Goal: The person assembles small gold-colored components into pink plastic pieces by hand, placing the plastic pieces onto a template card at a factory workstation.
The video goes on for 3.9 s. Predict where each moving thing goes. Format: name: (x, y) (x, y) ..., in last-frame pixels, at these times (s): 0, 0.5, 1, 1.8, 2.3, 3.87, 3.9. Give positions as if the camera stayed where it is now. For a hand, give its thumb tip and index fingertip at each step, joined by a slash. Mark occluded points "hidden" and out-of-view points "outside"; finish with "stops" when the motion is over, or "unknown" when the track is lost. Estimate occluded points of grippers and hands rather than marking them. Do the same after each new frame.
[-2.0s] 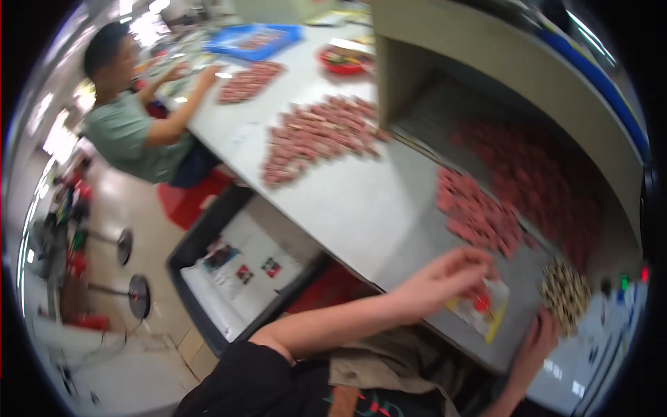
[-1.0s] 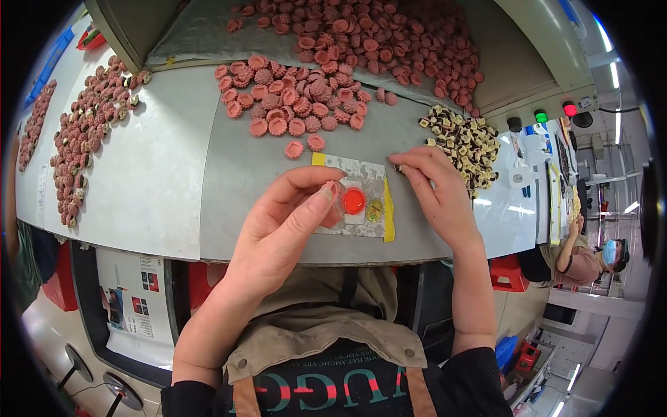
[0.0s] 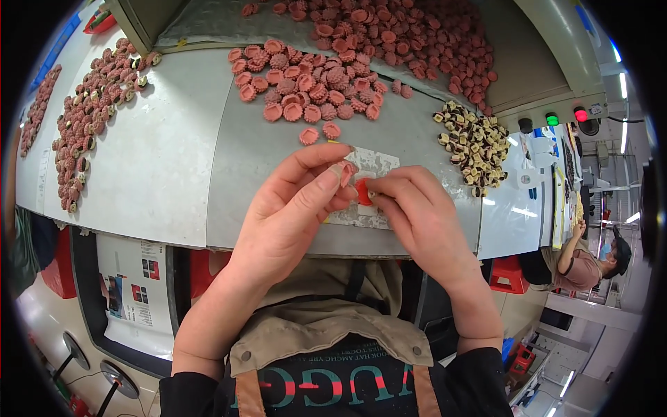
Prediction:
pink ridged plastic cap: (346, 173) (346, 178) (347, 176) (379, 189) (382, 224) hidden hidden
small cream and brown component: (371, 194) (363, 192) (372, 192) (387, 194) (390, 229) hidden hidden
left hand: (329, 176)/(345, 149) (330, 180)/(344, 154) (332, 177)/(349, 157) (372, 199)/(375, 171) (389, 241)/(384, 181) (207, 61)/(205, 34) (228, 54)/(228, 25)
right hand: (384, 202)/(380, 186) (375, 202)/(367, 184) (384, 201)/(378, 185) (384, 207)/(391, 187) (363, 234)/(388, 212) (439, 242)/(434, 242) (453, 250)/(447, 243)

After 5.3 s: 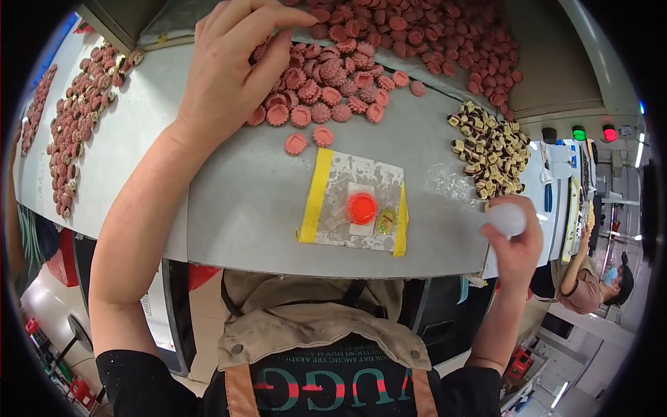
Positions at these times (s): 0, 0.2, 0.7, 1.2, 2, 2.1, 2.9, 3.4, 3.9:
translucent white glue bottle: (504, 220) (442, 227) (425, 226) (456, 223) (563, 160) stops
left hand: (281, 36)/(304, 21) (300, 29)/(322, 16) (275, 43)/(296, 29) (277, 36)/(301, 23) (405, 90)/(410, 75) (414, 91)/(418, 76) (304, 202)/(330, 171) (294, 202)/(324, 170) (299, 204)/(324, 169)
right hand: (486, 223)/(502, 199) (424, 246)/(445, 212) (408, 248)/(425, 219) (443, 244)/(460, 217) (566, 219)/(568, 217) (566, 214)/(568, 207) (428, 197)/(433, 174) (435, 189)/(435, 173) (441, 189)/(438, 167)

